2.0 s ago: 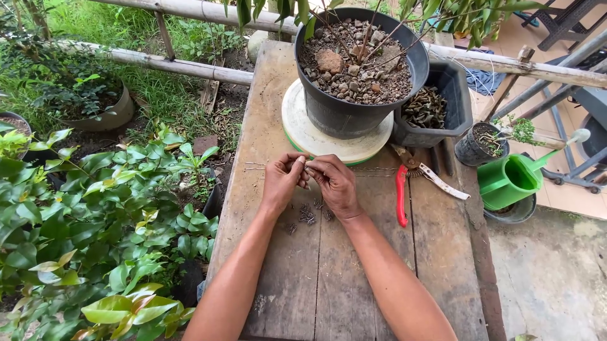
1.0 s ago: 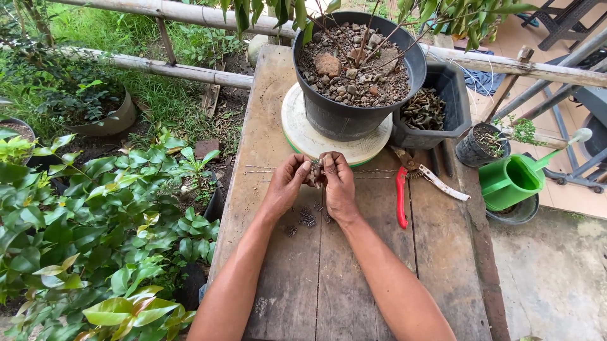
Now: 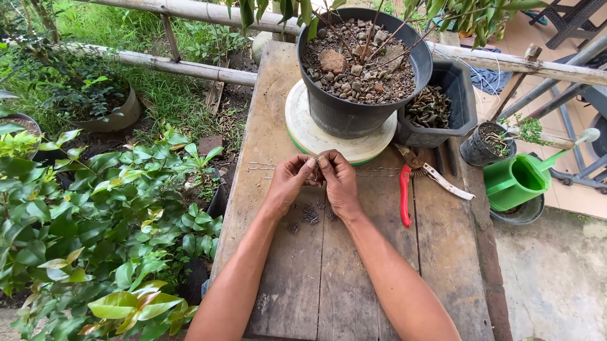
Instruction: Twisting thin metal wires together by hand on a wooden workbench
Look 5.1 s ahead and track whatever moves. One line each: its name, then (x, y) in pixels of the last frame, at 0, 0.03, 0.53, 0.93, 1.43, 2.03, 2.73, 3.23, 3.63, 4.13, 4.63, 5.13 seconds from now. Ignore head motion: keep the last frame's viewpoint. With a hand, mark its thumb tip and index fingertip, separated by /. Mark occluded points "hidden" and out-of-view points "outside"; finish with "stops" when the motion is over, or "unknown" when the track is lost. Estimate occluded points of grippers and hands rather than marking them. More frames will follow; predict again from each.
left hand: (314, 160)/(317, 159) (314, 159)/(317, 159) (311, 162)/(315, 162) (318, 165)/(318, 162) (311, 169)/(311, 166) (312, 170)/(312, 166) (314, 172)/(313, 167) (318, 171)/(318, 159) (314, 169)/(315, 164) (316, 170)/(318, 165) (317, 173)/(316, 167) (321, 175)/(320, 169)
right hand: (324, 158)/(322, 162) (323, 158)/(321, 162) (324, 157)/(323, 162) (321, 160)/(319, 170) (316, 162)/(318, 173) (314, 164)/(320, 171) (318, 162)/(321, 166) (320, 161)/(323, 164) (321, 159)/(327, 163) (337, 152)/(329, 163) (321, 159)/(323, 165) (331, 156)/(326, 168)

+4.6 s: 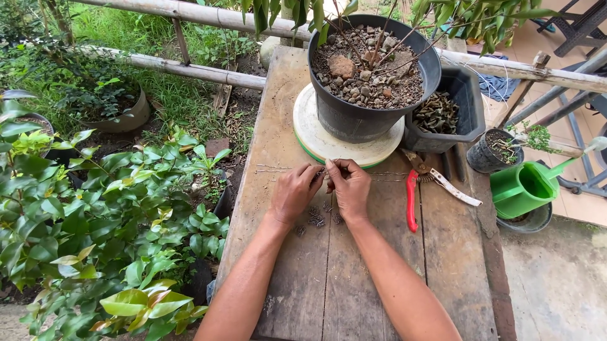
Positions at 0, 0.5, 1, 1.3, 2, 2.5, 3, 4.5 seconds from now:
right hand: (327, 162)/(329, 168) (338, 159)/(332, 170) (333, 159)/(330, 169) (339, 158)/(335, 166) (341, 160)/(334, 169) (329, 161)/(322, 171) stops

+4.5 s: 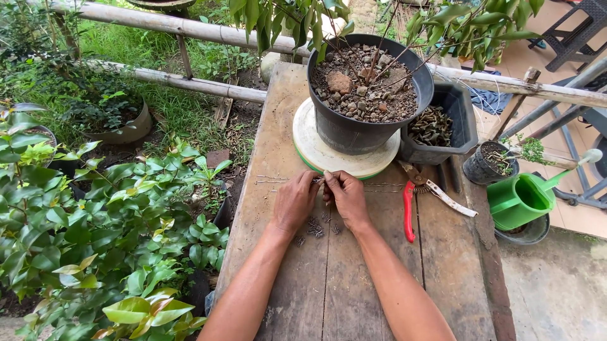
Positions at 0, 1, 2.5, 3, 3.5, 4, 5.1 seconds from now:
left hand: (321, 182)/(320, 177) (320, 186)/(318, 182) (319, 180)/(318, 189) (314, 176)/(312, 189) (312, 175)/(313, 187) (318, 180)/(315, 182) (322, 178)/(319, 184)
right hand: (325, 173)/(323, 184) (328, 171)/(333, 175) (332, 172)/(329, 176) (327, 173)/(324, 178) (338, 168)/(333, 169) (334, 168)/(337, 168) (322, 178)/(322, 176)

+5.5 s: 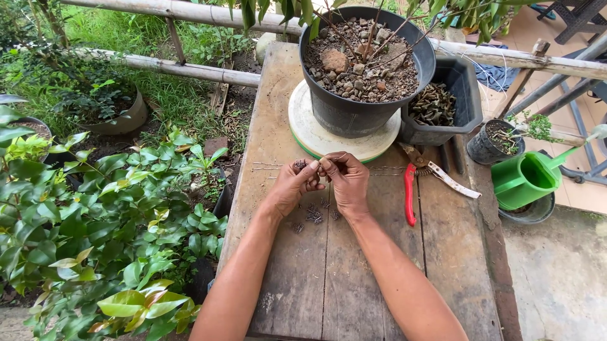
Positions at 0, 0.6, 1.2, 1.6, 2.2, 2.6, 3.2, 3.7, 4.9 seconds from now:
left hand: (319, 162)/(320, 170) (325, 164)/(326, 155) (321, 164)/(322, 161) (322, 166)/(325, 164) (318, 162)/(320, 158) (322, 165)/(324, 167) (321, 164)/(320, 170) (323, 167)/(322, 174) (311, 159)/(313, 156)
right hand: (323, 159)/(326, 159) (330, 154)/(328, 160) (325, 156)/(327, 160) (328, 157)/(330, 162) (330, 155)/(331, 156) (333, 152)/(333, 156) (337, 151)/(335, 156) (329, 155)/(329, 158) (339, 149)/(328, 154)

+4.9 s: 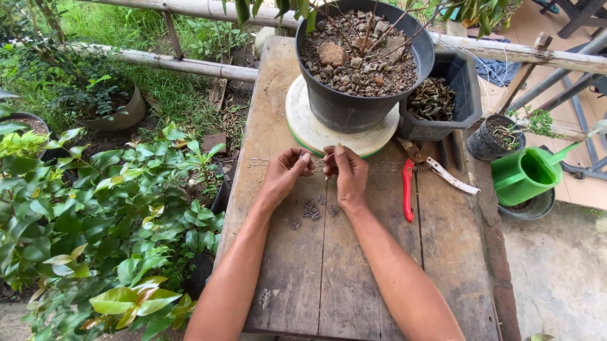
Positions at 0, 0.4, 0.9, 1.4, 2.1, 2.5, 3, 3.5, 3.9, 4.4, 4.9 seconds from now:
left hand: (309, 155)/(311, 152) (307, 152)/(308, 149) (309, 152)/(308, 147) (311, 156)/(310, 151) (318, 162)/(318, 157) stops
right hand: (337, 145)/(325, 149) (324, 151)/(321, 158) (318, 155)/(317, 160) (326, 151)/(323, 158) (321, 154)/(320, 164) (322, 154)/(321, 163) (322, 154)/(322, 162) (322, 156)/(327, 161) (324, 157)/(322, 163) (322, 157)/(321, 164) (326, 154)/(329, 158)

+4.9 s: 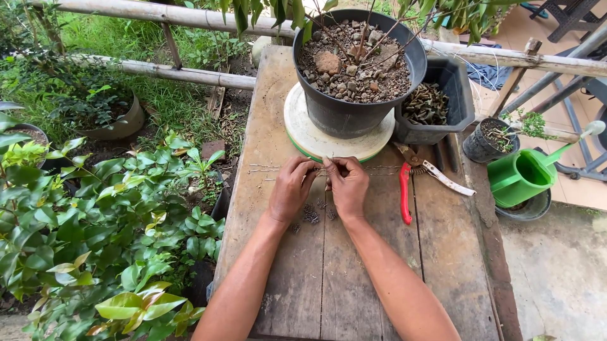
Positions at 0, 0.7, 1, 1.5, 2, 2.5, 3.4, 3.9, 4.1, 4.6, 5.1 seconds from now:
left hand: (317, 171)/(319, 166) (319, 170)/(320, 167) (316, 167)/(316, 163) (316, 166)/(316, 165) (313, 163)/(316, 163) (315, 162)/(315, 164) (310, 159)/(316, 156) (306, 160)/(308, 157) (306, 159)/(308, 156) (316, 165)/(315, 157) (314, 169)/(313, 166)
right hand: (325, 159)/(328, 163) (337, 153)/(330, 162) (323, 159)/(323, 164) (323, 160)/(323, 164) (324, 159)/(319, 165) (323, 159)/(317, 167) (315, 162)/(314, 168) (324, 159)/(321, 166) (323, 161)/(319, 166) stops

